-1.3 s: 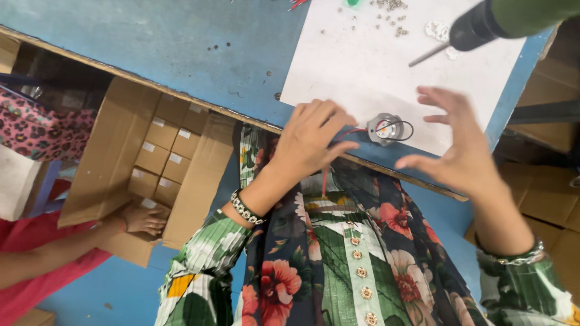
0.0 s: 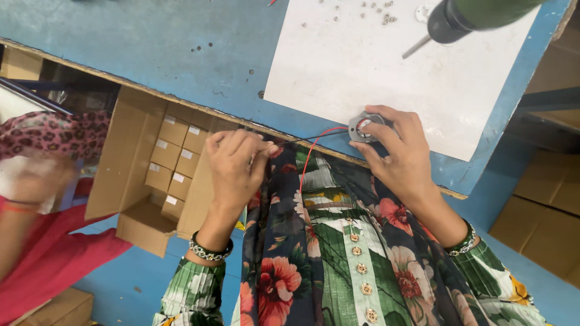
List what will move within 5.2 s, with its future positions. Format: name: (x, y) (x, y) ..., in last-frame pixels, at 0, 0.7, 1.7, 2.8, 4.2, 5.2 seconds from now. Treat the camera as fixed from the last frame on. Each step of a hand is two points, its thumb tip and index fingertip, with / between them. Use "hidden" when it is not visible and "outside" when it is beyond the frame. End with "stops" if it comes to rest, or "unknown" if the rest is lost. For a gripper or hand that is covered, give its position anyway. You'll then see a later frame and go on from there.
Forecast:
round grey LED housing with red and black wires: (367, 128) (367, 129) (371, 143) (323, 134) (325, 106) (346, 120)
green-handled screwdriver: outside outside outside outside (554, 151) (503, 176)
left hand: (270, 146)/(267, 149) (264, 141)/(256, 145) (337, 146)/(339, 135) (313, 138)/(307, 117) (344, 128)/(332, 83) (351, 144)/(349, 96)
right hand: (356, 144)/(365, 129) (361, 143)/(369, 135) (352, 150)/(372, 127) (362, 150)/(369, 111) outside (512, 182)/(556, 177)

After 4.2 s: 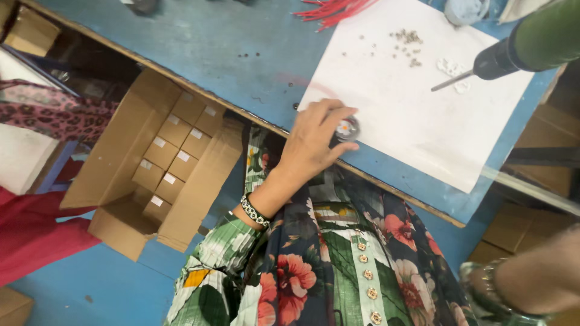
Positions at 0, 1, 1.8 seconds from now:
round grey LED housing with red and black wires: (345, 128) (363, 142) (362, 141)
green-handled screwdriver: (539, 191) (494, 211) (491, 193)
left hand: (358, 150)/(355, 108) (362, 166)/(369, 122) (362, 164)/(369, 121)
right hand: outside (503, 215)/(539, 215) (490, 193)/(531, 193)

